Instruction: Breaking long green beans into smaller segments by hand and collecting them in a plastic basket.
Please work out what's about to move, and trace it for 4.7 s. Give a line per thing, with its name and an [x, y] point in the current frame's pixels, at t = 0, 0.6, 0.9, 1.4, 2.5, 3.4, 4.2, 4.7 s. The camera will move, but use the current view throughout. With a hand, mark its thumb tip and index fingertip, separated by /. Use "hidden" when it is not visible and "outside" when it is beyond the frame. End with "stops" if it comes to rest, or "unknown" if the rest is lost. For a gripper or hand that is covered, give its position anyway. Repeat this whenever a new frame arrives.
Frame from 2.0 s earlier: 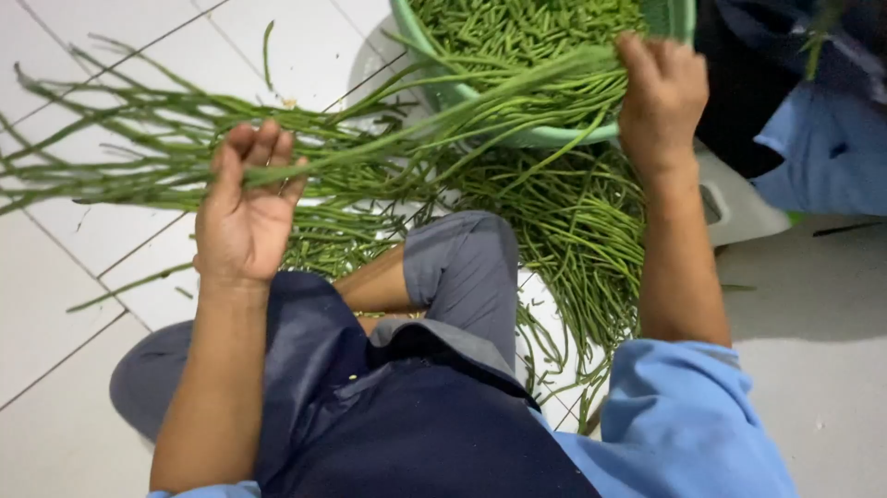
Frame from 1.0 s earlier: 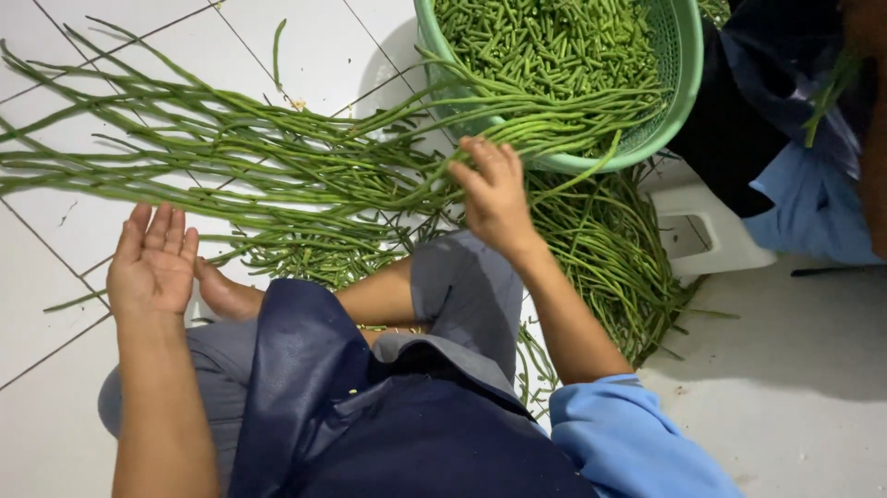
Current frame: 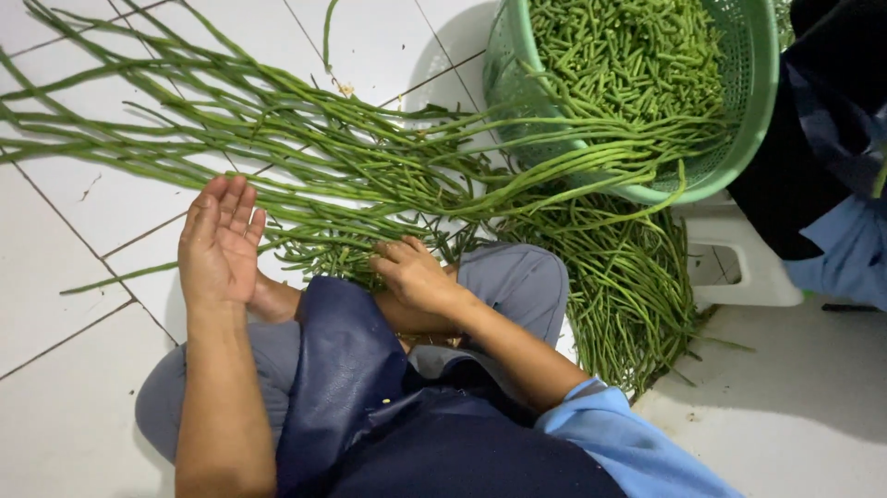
small bunch of long green beans: hidden hidden hidden hidden [291, 196] [271, 205] [272, 258] [335, 283]
left hand: [208, 199]/[217, 183] [138, 218]/[146, 194] [132, 226]/[140, 201] [124, 233]/[133, 208] [135, 234]/[143, 213] [230, 204]/[256, 206] [262, 245]/[223, 214] [273, 247]/[234, 222]
right hand: [377, 273]/[370, 264] [362, 295]/[351, 282] [367, 252]/[352, 241] [380, 232]/[385, 223] [374, 212]/[377, 205] [383, 218]/[387, 223] [435, 319]/[426, 331] [481, 303]/[447, 316]

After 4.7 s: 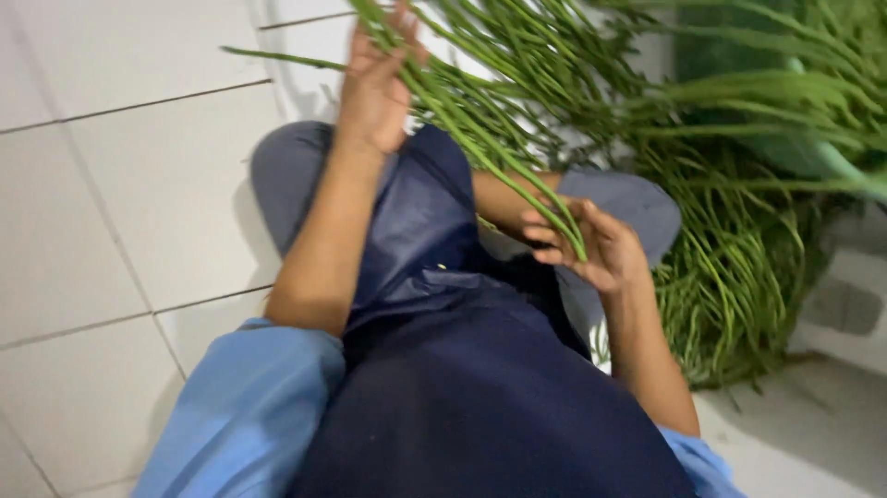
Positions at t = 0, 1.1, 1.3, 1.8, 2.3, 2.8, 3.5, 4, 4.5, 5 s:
small bunch of long green beans: [450, 118] [447, 96] [438, 90] [437, 100] [447, 117] [527, 89] [585, 83] [629, 78] hidden hidden
left hand: [404, 54]/[378, 6] [335, 18]/outside [355, 25]/outside [369, 39]/outside [373, 42]/outside outside [730, 64]/[725, 47] [514, 81]/[525, 58] outside outside
right hand: [589, 204]/[545, 204] [681, 263]/[660, 246] [689, 252]/[675, 233] [695, 248]/[677, 228] [700, 245]/[686, 226] outside/[882, 256] unknown

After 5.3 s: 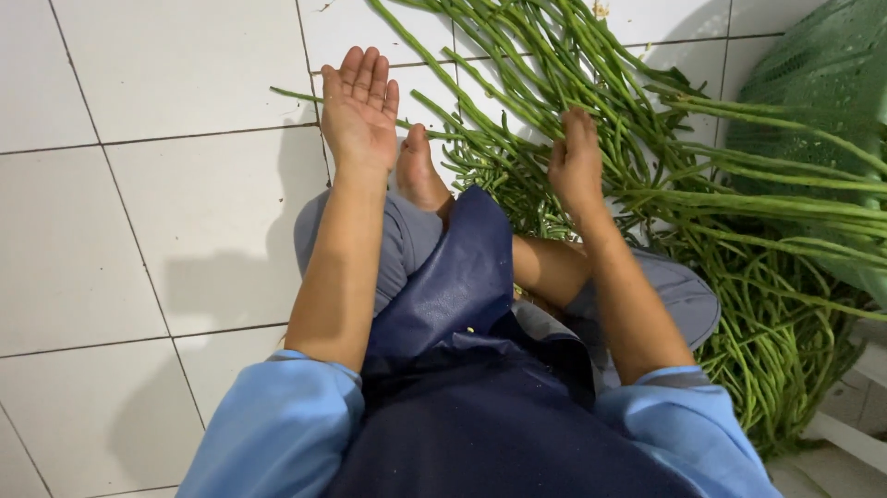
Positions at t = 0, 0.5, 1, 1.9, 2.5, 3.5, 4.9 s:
small bunch of long green beans: hidden hidden hidden hidden hidden [598, 31] [444, 78]
left hand: [323, 72]/[358, 51] [333, 74]/[368, 57] [338, 71]/[375, 54] [343, 69]/[380, 54] [344, 69]/[383, 54] [353, 68]/[391, 55] [457, 86]/[462, 52]
right hand: [563, 145]/[562, 114] [538, 106]/[522, 62] [524, 73]/[518, 32] [506, 76]/[501, 36] [609, 83]/[613, 68] [636, 77]/[642, 60] [486, 161]/[469, 150]

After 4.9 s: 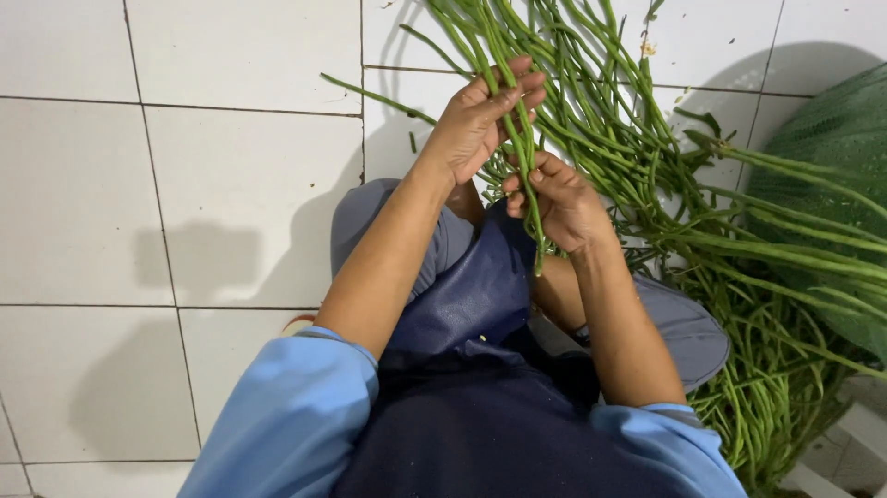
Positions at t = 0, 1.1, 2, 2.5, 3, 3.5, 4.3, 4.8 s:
small bunch of long green beans: [504, 86] [509, 84] [509, 105] [512, 107] [524, 123] [523, 121] [514, 92] [499, 93]
left hand: [517, 96]/[526, 63] [516, 97]/[524, 67] [520, 95]/[528, 48] [497, 68]/[528, 51] [504, 78]/[527, 53] [505, 76]/[525, 50] [521, 97]/[531, 49] [497, 68]/[497, 22]
right hand: [532, 172]/[517, 159] [540, 203]/[540, 179] [559, 221]/[547, 206] [570, 232]/[561, 217] [599, 234]/[570, 225] [579, 250]/[562, 228] [597, 229]/[587, 207] [635, 245]/[627, 218]

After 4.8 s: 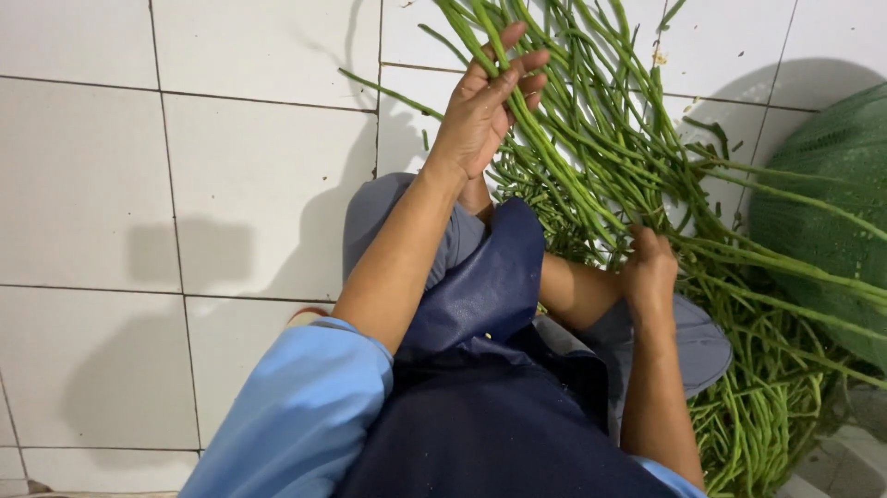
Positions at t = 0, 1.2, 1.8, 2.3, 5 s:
single long green bean: hidden hidden [529, 134] [550, 148] hidden
left hand: [515, 75]/[518, 30] [528, 87]/[542, 51] [536, 122]/[549, 65] [531, 125]/[547, 63] [517, 125]/[613, 156]
right hand: [641, 255]/[633, 228] [557, 193]/[555, 168] unknown

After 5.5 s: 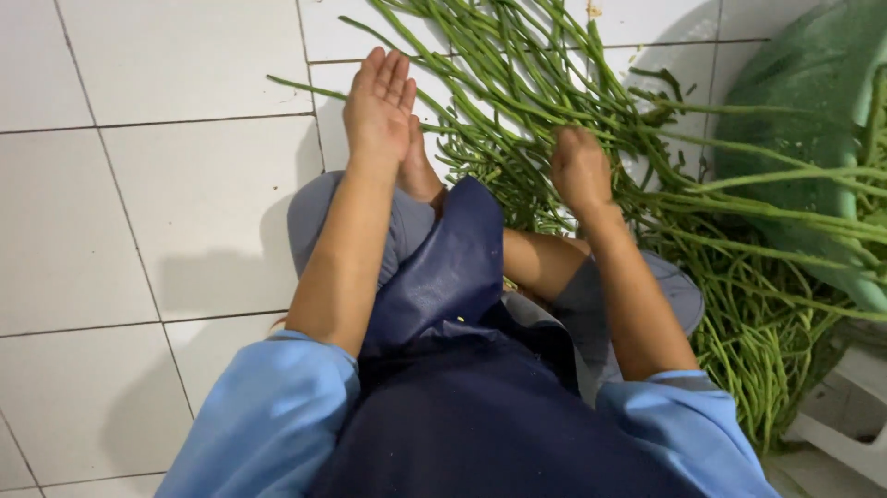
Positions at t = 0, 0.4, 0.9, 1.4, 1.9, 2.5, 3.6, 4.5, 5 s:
single long green bean: hidden [529, 81] [510, 68] [488, 97] [475, 110] [480, 114] [476, 107] [474, 113] [670, 232]
left hand: [366, 66]/[380, 51] [383, 71]/[399, 58] [460, 94]/[467, 82] [469, 94]/[472, 65] [460, 86]/[459, 68] [465, 92]/[463, 79] [466, 94]/[460, 82] [458, 86]/[458, 85] [488, 129]/[499, 119]
right hand: [565, 149]/[557, 131] [566, 130]/[566, 122] [534, 111]/[526, 111] [508, 140]/[491, 146] [518, 165]/[491, 172] [535, 196]/[513, 191] [567, 251]/[544, 214] [595, 238]/[584, 228] [836, 390]/[847, 372]

